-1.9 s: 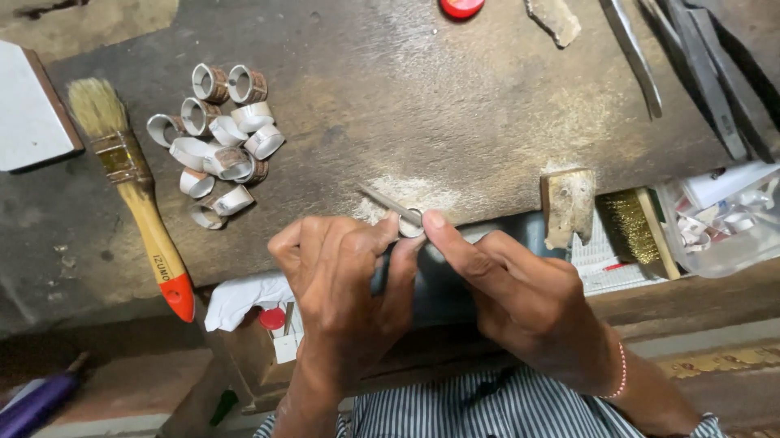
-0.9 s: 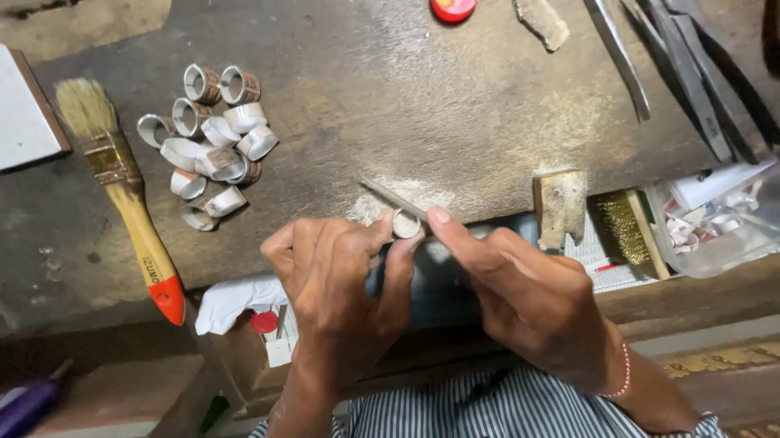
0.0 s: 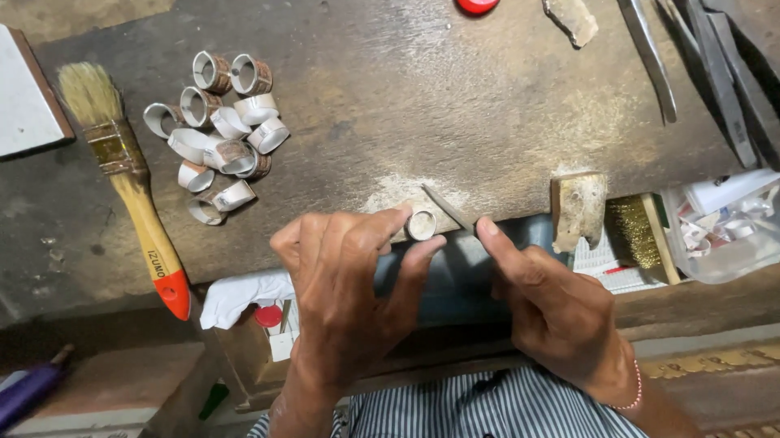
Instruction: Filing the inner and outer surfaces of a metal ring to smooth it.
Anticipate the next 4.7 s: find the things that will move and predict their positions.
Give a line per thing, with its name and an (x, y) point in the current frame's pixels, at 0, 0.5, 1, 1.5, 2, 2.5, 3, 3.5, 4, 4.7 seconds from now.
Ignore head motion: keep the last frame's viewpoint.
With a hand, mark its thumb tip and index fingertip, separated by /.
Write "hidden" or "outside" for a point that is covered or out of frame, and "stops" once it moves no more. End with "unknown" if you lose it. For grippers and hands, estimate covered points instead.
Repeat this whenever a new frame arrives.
silver metal ring: (422, 224) (424, 224) (425, 223) (423, 222) (423, 225) (422, 224) (423, 224) (425, 225) (441, 217) (466, 280)
small metal hand file: (456, 215) (418, 210) (412, 201) (409, 200) (407, 202) (413, 202) (430, 225) (423, 216) (449, 210) (484, 264)
left hand: (434, 237)/(402, 218) (420, 235)/(410, 231) (426, 236)/(411, 229) (419, 235)/(408, 229) (417, 236)/(409, 229) (415, 233)/(408, 227) (416, 238)/(406, 238) (422, 235)/(412, 234) (447, 236)/(413, 221) (467, 305)/(461, 291)
right hand: (507, 265)/(488, 233) (496, 266)/(454, 226) (471, 259)/(442, 214) (467, 262)/(440, 215) (471, 256)/(439, 218) (468, 257)/(443, 215) (508, 278)/(465, 245) (492, 269)/(456, 231) (501, 262)/(481, 224) (491, 291)/(496, 264)

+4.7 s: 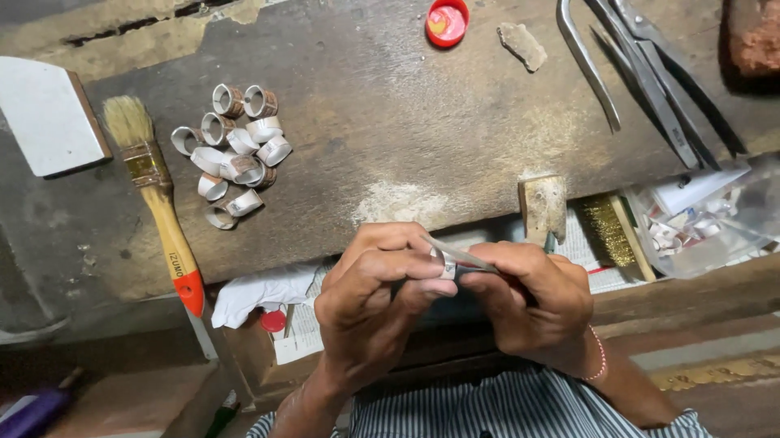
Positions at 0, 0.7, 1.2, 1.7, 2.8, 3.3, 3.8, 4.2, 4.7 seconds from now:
silver metal ring: (445, 266) (452, 262) (450, 253) (448, 255) (447, 257) (425, 228) (426, 224) stops
small metal hand file: (463, 255) (475, 259) (469, 239) (462, 244) (458, 229) (456, 210) (447, 216) (449, 233) (433, 223)
left hand: (443, 283)/(437, 271) (474, 293)/(444, 265) (454, 270)/(445, 261) (450, 270)/(414, 226) (455, 274)/(436, 240) (433, 231)/(419, 219) (434, 227)/(412, 213) (434, 228)/(413, 210) (425, 236)/(413, 213)
right hand: (470, 278)/(475, 256) (472, 275)/(479, 259) (476, 261)/(469, 243) (473, 270)/(467, 251) (468, 258)/(464, 249) (489, 252)/(476, 212) (489, 265)/(476, 228) (494, 276)/(475, 251) (495, 264)/(461, 237)

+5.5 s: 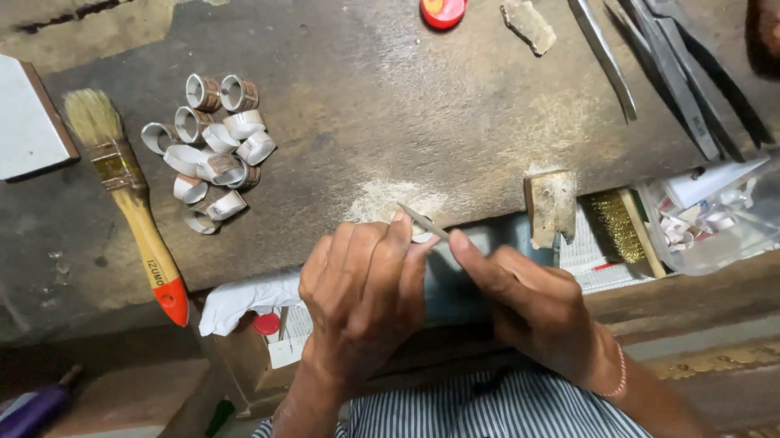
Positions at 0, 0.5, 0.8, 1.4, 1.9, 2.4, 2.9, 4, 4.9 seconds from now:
small metal hand file: (431, 226) (426, 215) (447, 213) (440, 228) (442, 230) (428, 203) (431, 207) (441, 240) (445, 244)
right hand: (492, 282)/(459, 243) (484, 274)/(454, 230) (506, 268)/(475, 235) (494, 280)/(467, 244) (499, 285)/(472, 249) (482, 258)/(455, 219) (486, 263)/(457, 221) (498, 294)/(472, 266) (502, 295)/(475, 265)

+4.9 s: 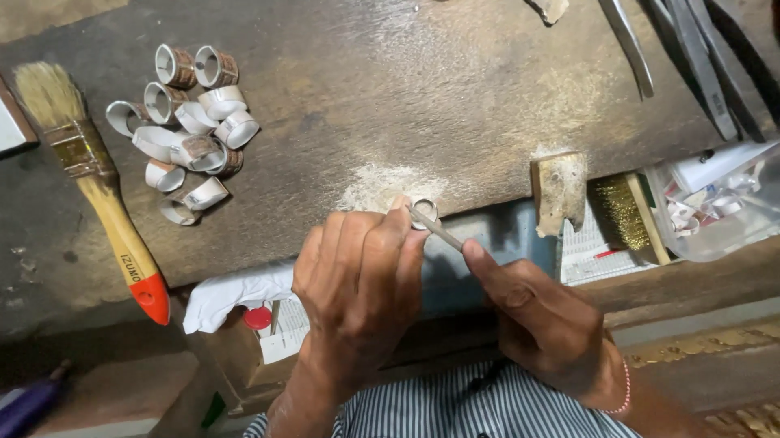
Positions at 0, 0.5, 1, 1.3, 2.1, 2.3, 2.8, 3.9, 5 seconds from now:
small metal hand file: (444, 234) (438, 228) (423, 211) (413, 193) (447, 224) (416, 196) (414, 198) (437, 222) (426, 212)
right hand: (503, 286)/(477, 255) (500, 280)/(470, 249) (484, 271)/(458, 229) (466, 252)/(443, 207) (512, 280)/(485, 247) (484, 251)/(448, 212) (481, 253)/(443, 212) (505, 267)/(465, 234) (493, 266)/(455, 229)

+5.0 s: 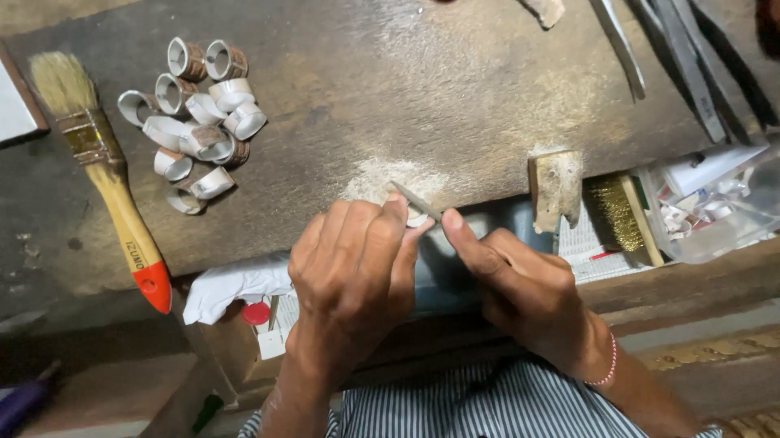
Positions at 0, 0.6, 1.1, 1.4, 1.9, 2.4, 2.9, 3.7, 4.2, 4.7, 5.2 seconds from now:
small metal hand file: (425, 208) (412, 191) (411, 189) (413, 189) (406, 186) (422, 205) (430, 215) (413, 200) (411, 197) (408, 197) (444, 211)
left hand: (423, 217)/(401, 202) (418, 224)/(404, 208) (412, 217)/(401, 209) (416, 221)/(403, 206) (411, 222)/(401, 209) (408, 225)/(400, 207) (407, 223)/(402, 212) (411, 223)/(403, 216) (407, 223)/(403, 218) (415, 221)/(403, 210) (411, 224)/(407, 208)
right hand: (489, 261)/(453, 223) (460, 258)/(440, 207) (468, 253)/(442, 204) (477, 246)/(446, 204) (459, 251)/(438, 197) (483, 265)/(452, 222) (498, 276)/(458, 234) (473, 257)/(440, 214) (461, 267)/(441, 210) (463, 257)/(442, 210) (490, 268)/(471, 228)

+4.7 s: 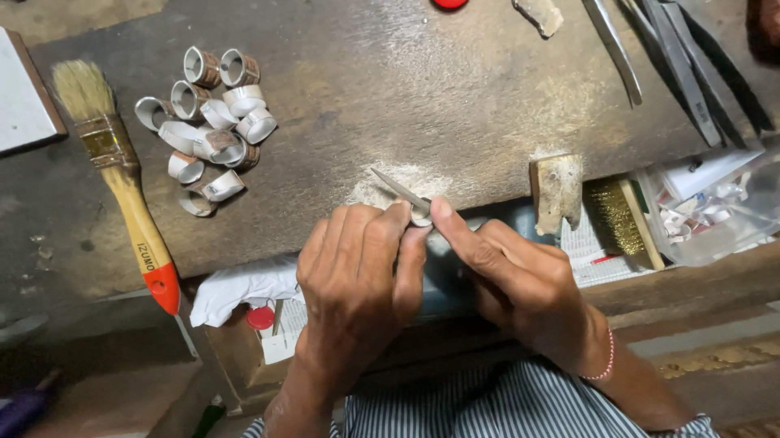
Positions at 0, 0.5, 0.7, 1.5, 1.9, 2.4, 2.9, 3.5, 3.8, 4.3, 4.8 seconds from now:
silver metal ring: (422, 213) (423, 212) (422, 212) (421, 214) (422, 212) (423, 212) (422, 211) (439, 235) (458, 261) (463, 252) (456, 249)
small metal hand file: (411, 197) (445, 212) (440, 225) (426, 211) (424, 216) (416, 192) (425, 193) (444, 213) (460, 232) (475, 238) (451, 246)
left hand: (417, 221)/(406, 210) (414, 223)/(410, 208) (417, 223)/(409, 211) (411, 224)/(409, 219) (413, 224)/(408, 218) (413, 219)/(409, 218) (413, 221)/(408, 215) (437, 259)/(431, 252) (461, 284)/(444, 258) (450, 278)/(458, 264) (462, 264)/(451, 219)
right hand: (465, 256)/(444, 210) (491, 268)/(472, 228) (493, 278)/(467, 239) (477, 275)/(459, 228) (495, 265)/(458, 230) (474, 250)/(448, 205) (484, 253)/(456, 208) (465, 251)/(462, 205) (477, 262)/(475, 229) (489, 257)/(489, 231) (465, 250)/(476, 239)

